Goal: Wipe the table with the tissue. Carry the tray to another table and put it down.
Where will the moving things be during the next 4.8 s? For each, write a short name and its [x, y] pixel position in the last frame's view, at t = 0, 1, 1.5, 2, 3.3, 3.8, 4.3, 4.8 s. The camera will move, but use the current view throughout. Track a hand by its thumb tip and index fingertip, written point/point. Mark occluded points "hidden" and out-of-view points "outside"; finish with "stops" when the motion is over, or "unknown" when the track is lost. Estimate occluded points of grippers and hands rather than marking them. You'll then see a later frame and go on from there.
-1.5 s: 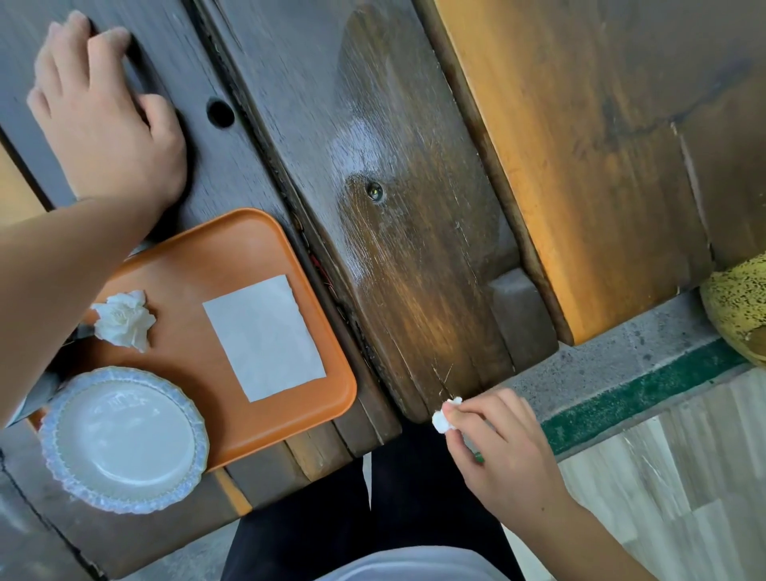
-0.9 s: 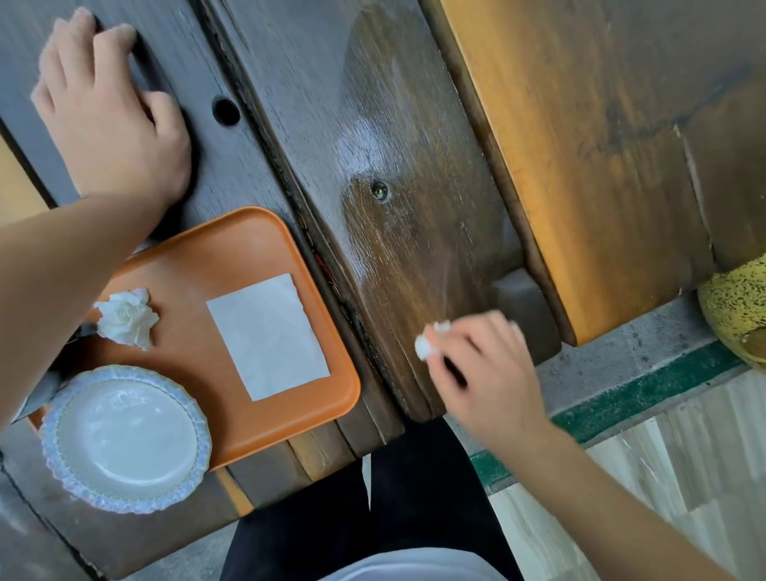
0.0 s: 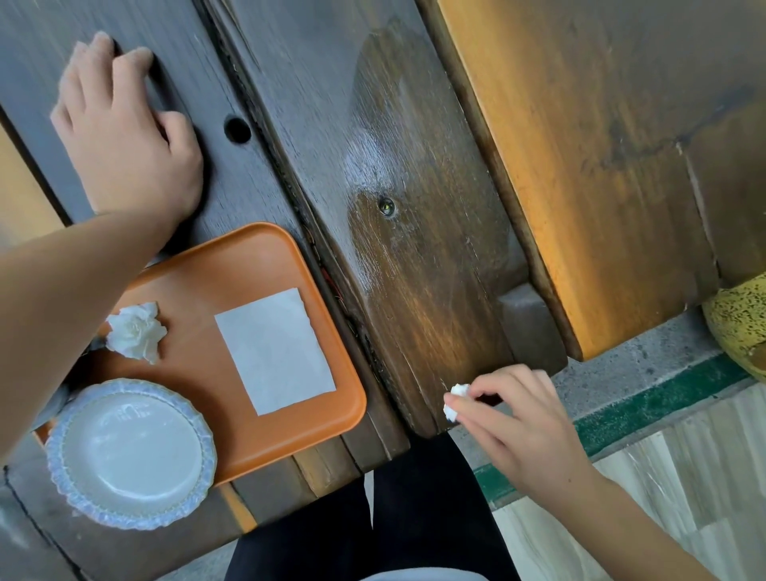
small crumpled white tissue: [456, 401] [229, 181] [212, 288] [193, 299] [193, 299] [97, 285] hidden hidden
orange tray with dishes: [206, 365] [206, 365] [206, 365] [206, 365] [190, 386] [64, 495] hidden hidden
left hand: [158, 112]/[138, 59] [165, 117]/[143, 63] [18, 160]/[24, 118] [3, 505]/outside [24, 442]/[28, 430] outside unknown
right hand: [465, 404]/[452, 393] [248, 183]/[247, 175] [222, 285]/[218, 275] [266, 340]/[291, 302] [327, 336]/[327, 316] [324, 359]/[314, 334] unknown

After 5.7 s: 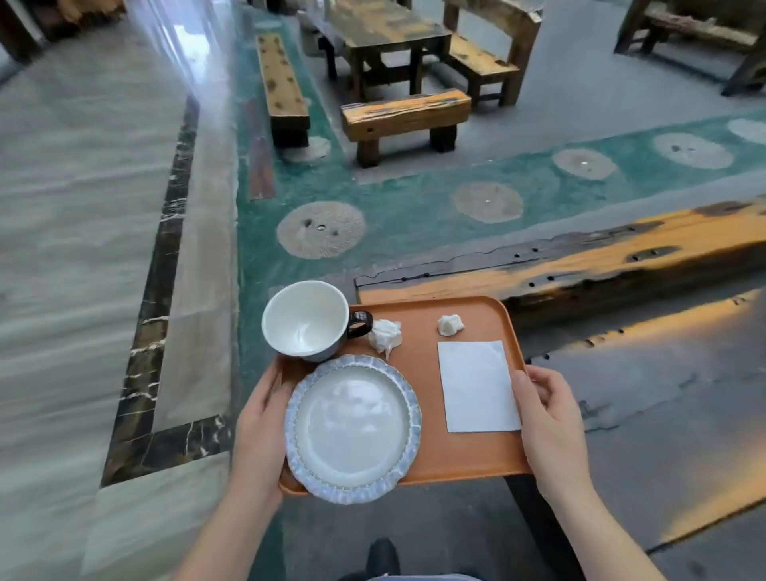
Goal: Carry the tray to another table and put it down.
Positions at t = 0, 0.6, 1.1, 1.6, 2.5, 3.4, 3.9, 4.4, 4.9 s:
small crumpled white tissue: [450, 325] [326, 308] [331, 267] [269, 196] [269, 118] [283, 53] [284, 43] [295, 21] [301, 16]
orange tray with dishes: [405, 393] [308, 382] [313, 329] [244, 239] [248, 144] [266, 67] [268, 54] [284, 31] [289, 24]
left hand: [297, 372]/[284, 346] [189, 412]/[174, 393] [213, 348]/[199, 327] [163, 246]/[153, 224] [192, 145]/[201, 150] [231, 69]/[235, 68] [236, 54]/[241, 54] [256, 33]/[257, 32] [264, 24]/[266, 25]
right hand: [516, 368]/[516, 367] [387, 320]/[392, 323] [382, 288]/[390, 281] [320, 216]/[318, 211] [299, 133]/[291, 138] [301, 65]/[297, 66] [299, 53]/[297, 54] [311, 30]/[307, 28] [313, 21]/[312, 21]

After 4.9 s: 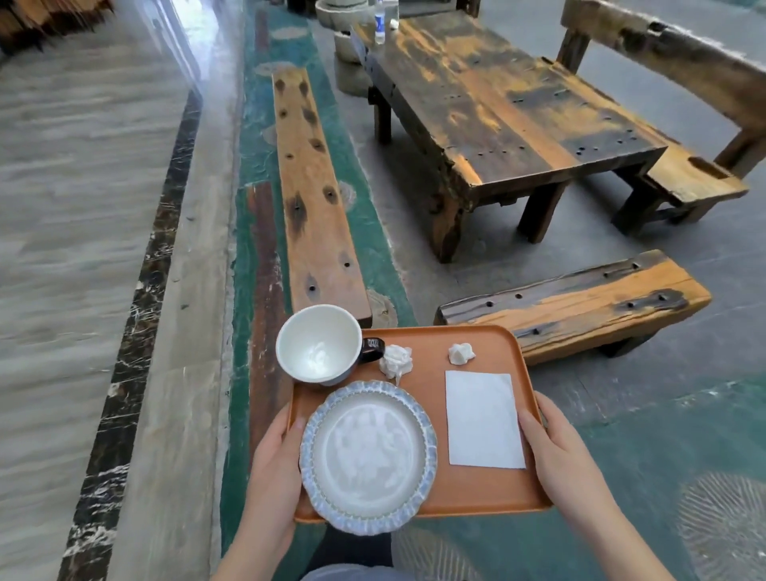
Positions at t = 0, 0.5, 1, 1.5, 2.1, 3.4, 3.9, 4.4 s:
small crumpled white tissue: [461, 353] [407, 214] [423, 171] [452, 115] [440, 87] [393, 16] [424, 16] [439, 14]
orange tray with dishes: [418, 422] [362, 249] [389, 193] [427, 135] [417, 100] [375, 25] [398, 13] [413, 8]
left hand: [308, 403]/[316, 389] [292, 233]/[297, 228] [336, 178]/[339, 175] [380, 126]/[382, 126] [370, 97]/[379, 94] [346, 14]/[349, 16] outside/[386, 1] outside
right hand: [521, 398]/[513, 383] [445, 245]/[432, 236] [454, 192]/[446, 188] [484, 131]/[476, 127] [464, 97]/[460, 97] [410, 29]/[405, 29] [423, 22]/[423, 22] [433, 15]/[435, 19]

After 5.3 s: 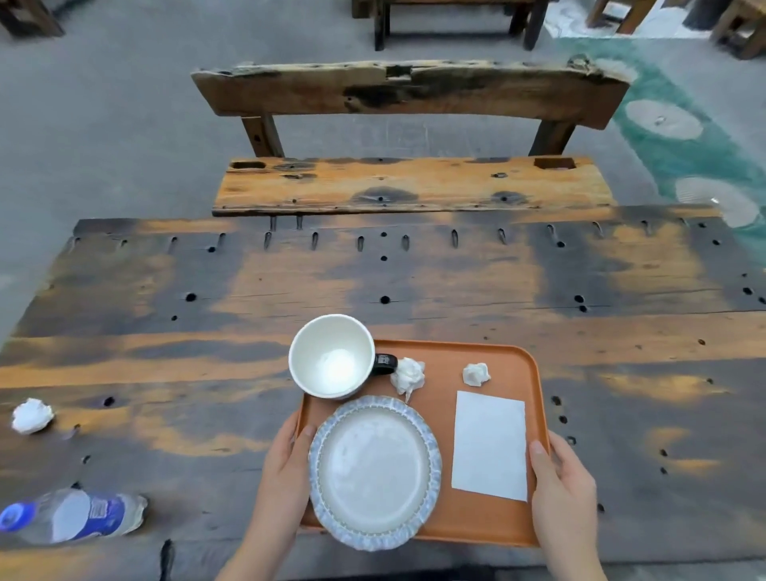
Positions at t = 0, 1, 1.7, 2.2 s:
small crumpled white tissue: [476, 374] [455, 415] [444, 357] [443, 364]
orange tray with dishes: [425, 440] [424, 457] [415, 391] [415, 397]
left hand: [317, 420]/[330, 408] [340, 458]/[345, 447] [347, 400]/[353, 404] [344, 406]/[344, 402]
right hand: [536, 431]/[529, 428] [498, 452]/[494, 447] [483, 395]/[483, 385] [483, 401]/[484, 387]

